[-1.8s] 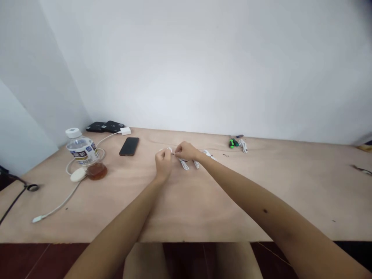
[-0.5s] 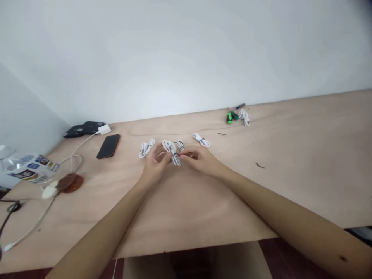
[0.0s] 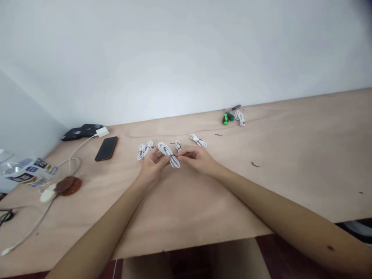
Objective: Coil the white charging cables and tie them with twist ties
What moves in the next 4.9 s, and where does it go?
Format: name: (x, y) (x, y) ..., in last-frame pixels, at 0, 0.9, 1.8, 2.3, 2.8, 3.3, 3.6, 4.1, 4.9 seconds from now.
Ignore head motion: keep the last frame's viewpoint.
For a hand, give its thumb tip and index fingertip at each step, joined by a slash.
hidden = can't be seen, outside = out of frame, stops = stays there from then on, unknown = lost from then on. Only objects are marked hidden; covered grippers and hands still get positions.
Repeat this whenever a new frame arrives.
white charging cable: (169, 154) (182, 176) (175, 163) (178, 183) (176, 183) (182, 194) (182, 197) (183, 204) (183, 197)
black twist tie: (173, 156) (183, 158) (183, 161) stops
left hand: (171, 156)/(170, 152) (185, 178)/(187, 162) (174, 159)/(179, 155) (149, 173)/(154, 175) (131, 200)/(128, 199) (175, 221)/(176, 221) (179, 228)/(182, 230) (160, 201)/(162, 196) (178, 209)/(189, 193)
right hand: (178, 158)/(176, 159) (183, 151)/(183, 154) (176, 156)/(173, 156) (201, 161)/(197, 162) (234, 183)/(231, 180) (192, 222)/(195, 220) (183, 229)/(188, 224) (209, 195)/(207, 195) (191, 204)/(184, 187)

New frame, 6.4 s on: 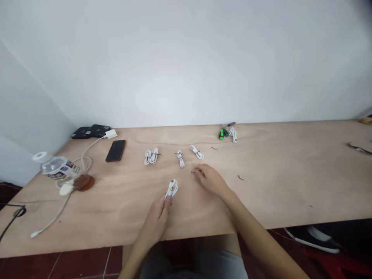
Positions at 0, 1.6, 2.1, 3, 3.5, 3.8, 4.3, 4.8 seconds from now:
white charging cable: (171, 190) (179, 190) (180, 192) (180, 188) (183, 195) (184, 200) (184, 199) (181, 199)
black twist tie: (193, 172) (183, 194) (180, 202) (177, 194) (181, 201) (181, 206) (180, 205) (181, 202)
left hand: (170, 197)/(171, 209) (178, 197)/(183, 206) (176, 195)/(182, 204) (178, 193)/(185, 200) (177, 192)/(180, 210) (179, 195)/(181, 216) (178, 198)/(182, 216) unknown
right hand: (198, 172)/(195, 173) (178, 199)/(179, 183) (186, 200)/(183, 204) (178, 195)/(180, 206) (182, 204)/(184, 206) (181, 210)/(184, 204) (181, 205)/(182, 204) (184, 201)/(183, 204)

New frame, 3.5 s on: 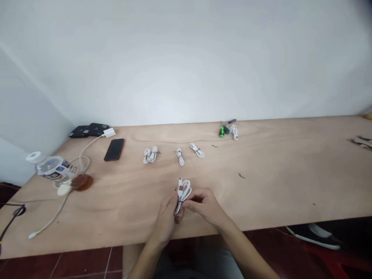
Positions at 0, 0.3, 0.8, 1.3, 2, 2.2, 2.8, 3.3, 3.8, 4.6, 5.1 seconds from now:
white charging cable: (183, 195) (183, 200) (184, 199) (180, 198) (178, 200) (177, 201) (177, 195) (174, 184) (170, 169) (167, 153) (167, 153)
white charging cable: (180, 157) (180, 157) (180, 157) (180, 157) (180, 157) (180, 157) (180, 157) (180, 157) (180, 154) (172, 165) (175, 168)
black twist tie: (180, 201) (180, 206) (180, 205) (180, 202) (181, 205) (180, 206) (179, 200) hidden hidden hidden (168, 155)
black twist tie: (180, 157) (180, 157) (180, 157) (180, 157) (180, 157) (180, 157) (180, 157) (180, 157) (180, 155) (174, 163) (181, 162)
right hand: (181, 204)/(184, 206) (181, 211)/(183, 204) (181, 205)/(181, 204) (184, 200)/(182, 204) (184, 202)/(186, 211) (183, 202)/(183, 210) (183, 201)/(180, 207) (182, 182)/(183, 191) (180, 157)/(181, 150) (180, 166)/(175, 157) (181, 162)/(181, 167)

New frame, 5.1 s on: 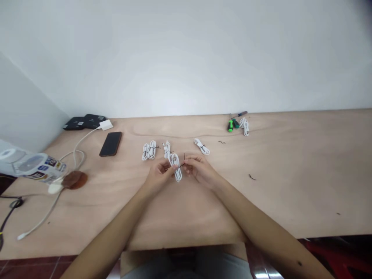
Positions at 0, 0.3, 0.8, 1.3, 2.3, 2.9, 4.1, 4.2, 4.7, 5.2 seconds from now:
white charging cable: (176, 167) (170, 162) (177, 167) (175, 167) (181, 174) (175, 188) (183, 196) (181, 198) (186, 193) (179, 201)
black twist tie: (183, 161) (176, 163) (184, 165) (180, 162) (195, 163) stops
left hand: (178, 165)/(179, 166) (173, 161)/(174, 164) (180, 166)/(181, 165) (177, 163)/(178, 161) (179, 172)/(177, 162) (177, 185)/(170, 178) unknown
right hand: (183, 161)/(183, 166) (180, 166)/(181, 167) (183, 159)/(184, 166) (179, 168)/(179, 171) (186, 175)/(181, 172) (182, 188)/(179, 185) (228, 184)/(223, 181) (234, 185)/(229, 181) (245, 197)/(247, 193) (196, 224)/(189, 221)

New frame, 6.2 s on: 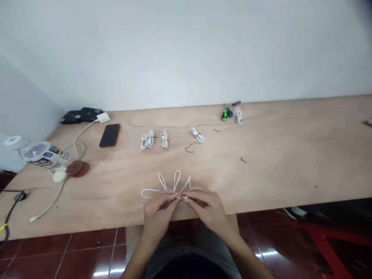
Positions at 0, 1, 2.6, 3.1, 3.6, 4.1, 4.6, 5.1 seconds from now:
white charging cable: (171, 184) (177, 184) hidden (185, 150) (187, 152) (178, 143) stops
black twist tie: (189, 147) (189, 147) (187, 138) (179, 144) (180, 143) (177, 139) (179, 143) (178, 143)
left hand: (179, 199)/(179, 197) (178, 189)/(180, 177) unknown
right hand: (186, 201)/(180, 197) (183, 189)/(180, 188) (189, 141)/(187, 142) (182, 148)/(178, 145) (182, 147)/(179, 143) (182, 147)/(177, 147) (182, 150)/(176, 146) (182, 152)/(177, 146)

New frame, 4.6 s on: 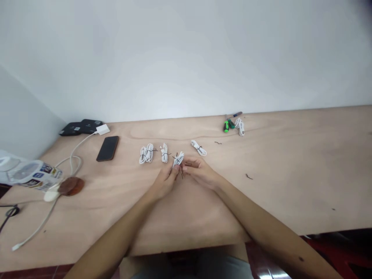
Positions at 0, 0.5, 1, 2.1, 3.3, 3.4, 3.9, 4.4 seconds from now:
white charging cable: (178, 160) (179, 162) (179, 169) (184, 166) (184, 167) (184, 167) (186, 163) (185, 164)

